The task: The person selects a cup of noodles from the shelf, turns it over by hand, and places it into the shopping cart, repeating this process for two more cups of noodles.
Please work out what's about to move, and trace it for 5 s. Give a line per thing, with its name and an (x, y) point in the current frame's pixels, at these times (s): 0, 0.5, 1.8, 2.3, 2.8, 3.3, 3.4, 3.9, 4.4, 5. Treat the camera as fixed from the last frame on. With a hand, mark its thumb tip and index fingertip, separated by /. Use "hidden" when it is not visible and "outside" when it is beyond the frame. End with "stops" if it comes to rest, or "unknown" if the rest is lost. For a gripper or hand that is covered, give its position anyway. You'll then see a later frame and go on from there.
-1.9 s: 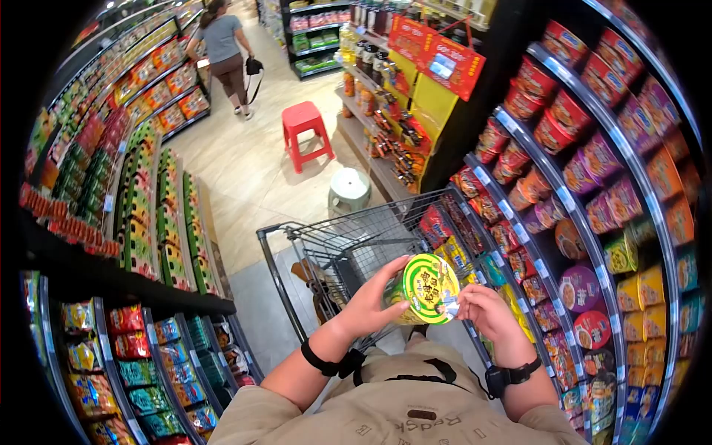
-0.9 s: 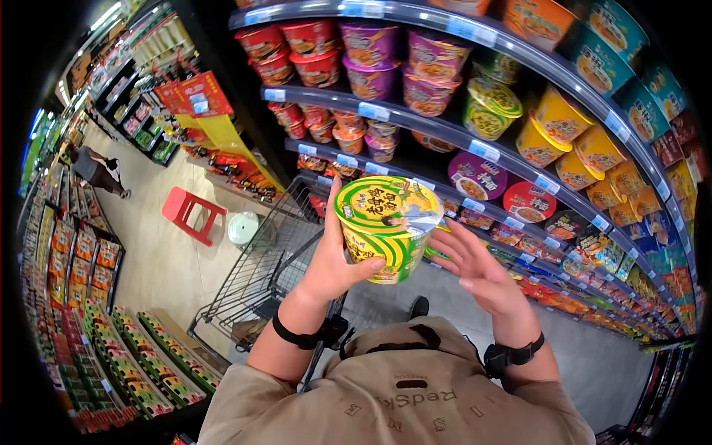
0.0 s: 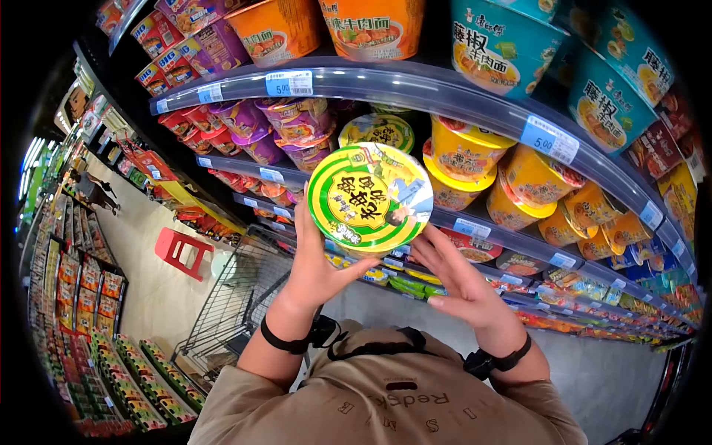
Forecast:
green and yellow striped noodle cup: (369, 200) (366, 132) (372, 126) stops
gray wire shopping cart: (239, 306) (239, 306) (239, 306) (255, 311) (254, 314) (260, 328) (262, 332) (280, 348) (290, 354) (299, 346)
left hand: (373, 259)/(322, 189) (373, 182)/(330, 124) (301, 271)/(303, 253) (275, 349)/(270, 343) (280, 371)/(274, 360) (290, 379)/(288, 363) (292, 382)/(291, 367) (321, 400)/(320, 385) (325, 400)/(318, 384) (331, 402)/(323, 386)
right hand: (427, 298)/(422, 219) (413, 222)/(409, 154) (432, 273)/(411, 249) (453, 308)/(439, 295) (421, 415)/(415, 401) outside/(402, 439) outside/(410, 441) (487, 439)/(480, 428) (524, 412)/(515, 403) (530, 408)/(521, 399)

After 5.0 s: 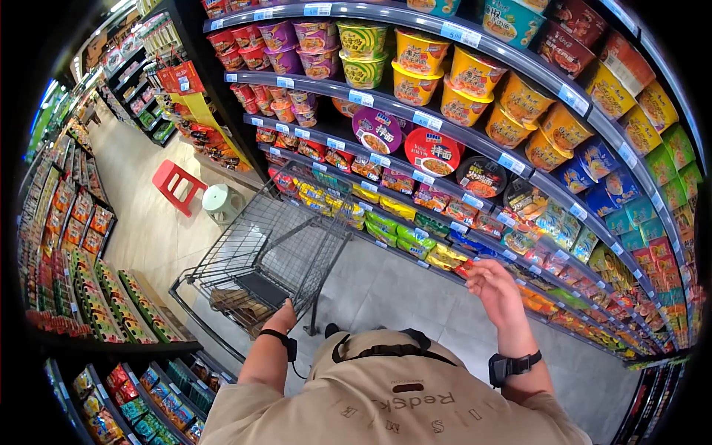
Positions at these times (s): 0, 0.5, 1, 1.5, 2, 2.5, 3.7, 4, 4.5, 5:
yellow tomato noodle cup: (421, 51) (421, 51) (421, 51) (421, 51) (421, 51) (417, 59) (421, 126) (407, 162) (308, 247) (230, 332)
left hand: (290, 313)/(285, 296) (301, 316)/(294, 300) (304, 313)/(297, 308) (308, 227)/(305, 205) (382, 79)/(387, 56) (395, 67)/(395, 40) (399, 160)/(391, 120) (389, 197)/(380, 156) (298, 292)/(276, 254) (236, 369)/(210, 341)
right hand: (488, 271)/(477, 262) (507, 274)/(496, 264) (521, 267)/(511, 258) (510, 187)/(501, 173) (449, 103)/(445, 74) (433, 86)/(432, 60) (474, 154)/(449, 130) (449, 182)/(426, 164) (356, 250)/(336, 229) (269, 330)/(254, 305)

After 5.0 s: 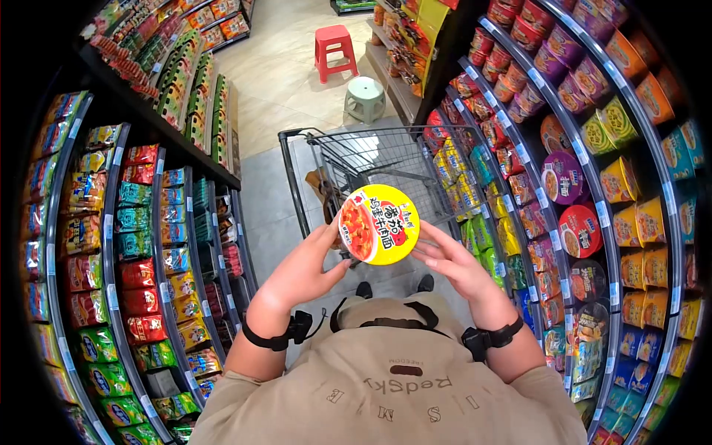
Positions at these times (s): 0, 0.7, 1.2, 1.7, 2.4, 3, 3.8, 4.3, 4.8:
yellow tomato noodle cup: (378, 224) (369, 194) (394, 185) (397, 229) stops
left hand: (347, 262)/(347, 213) (345, 224)/(342, 186) (378, 183)/(376, 178) (387, 227)/(381, 232) (388, 222)/(381, 225) (377, 194)/(377, 189) (367, 225)/(372, 214) (453, 228)/(456, 221) (554, 252)/(561, 244)
right hand: (428, 258)/(418, 220) (411, 208)/(398, 187) (418, 181)/(411, 178) (408, 213)/(406, 216) (409, 218)/(408, 221) (428, 196)/(421, 197) (496, 273)/(489, 265) (539, 312)/(534, 303) (585, 342)/(584, 332)

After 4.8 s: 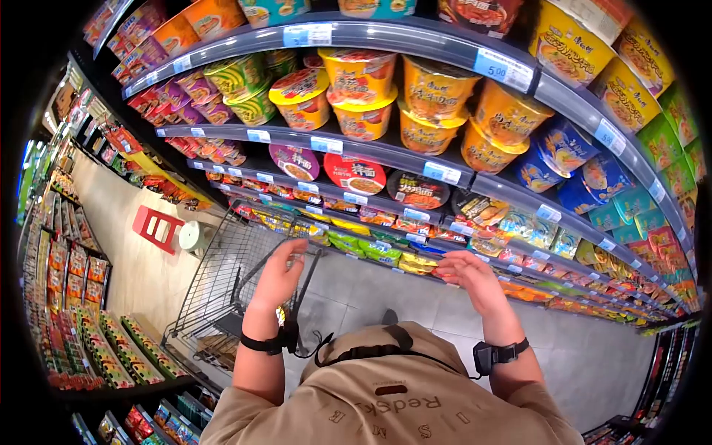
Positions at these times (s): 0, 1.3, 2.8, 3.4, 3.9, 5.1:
yellow tomato noodle cup: (358, 75) (357, 93) (339, 239) (254, 313) (210, 357) (238, 319)
left hand: (302, 258)/(304, 240) (321, 92)/(322, 73) (311, 281)/(296, 234) (232, 357)/(213, 318) (198, 393)/(180, 366) (223, 333)/(224, 325)
right hand: (458, 263)/(447, 254) (387, 125)/(378, 87) (418, 271)/(393, 225) (293, 340)/(277, 304) (225, 378)/(213, 352) (223, 303)/(228, 302)

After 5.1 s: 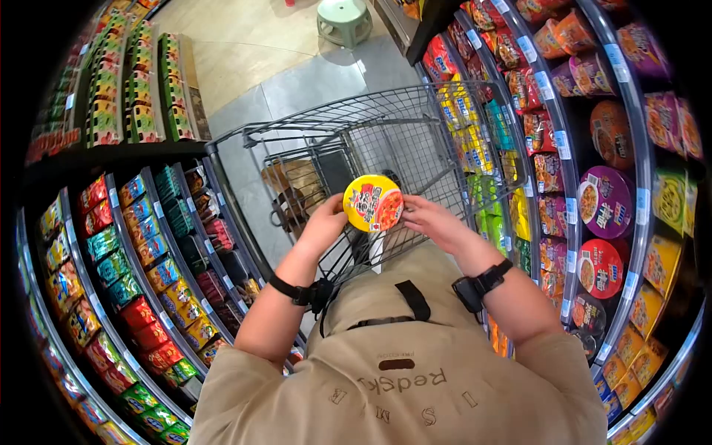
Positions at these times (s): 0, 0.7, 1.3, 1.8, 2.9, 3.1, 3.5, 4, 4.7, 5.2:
yellow tomato noodle cup: (373, 204) (377, 220) (381, 210) (383, 200) stops
left hand: (344, 212)/(348, 195) (367, 214)/(358, 212) (373, 210)/(363, 204) (348, 206)/(349, 192) (290, 254)/(297, 244) (359, 255)/(369, 245) (550, 292)/(557, 287) (607, 356)/(617, 354) (642, 368)/(657, 361) (648, 354)/(657, 349)
right hand: (406, 209)/(397, 195) (389, 206)/(385, 207) (397, 197)/(394, 196) (414, 197)/(409, 194) (489, 312)/(484, 298) (509, 336)/(505, 323) (553, 375)/(556, 365) (575, 405)/(585, 394) (608, 406)/(625, 393) (617, 397)/(633, 384)

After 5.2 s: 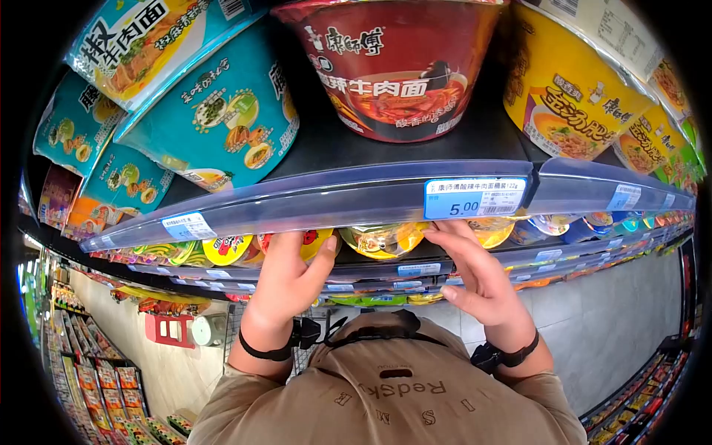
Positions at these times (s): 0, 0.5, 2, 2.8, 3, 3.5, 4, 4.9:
golden braised beef noodle cup: (380, 236) (382, 255) outside outside outside (273, 422) (282, 411) (269, 416)
left hand: (327, 239)/(326, 205) (342, 300)/(303, 233) outside outside outside (275, 436)/(271, 425) (283, 421)/(280, 415) (267, 436)/(261, 428)
right hand: (443, 290)/(425, 233) (461, 327)/(433, 277) outside outside outside (268, 416)/(270, 409) (277, 407)/(282, 398) (266, 396)/(270, 392)

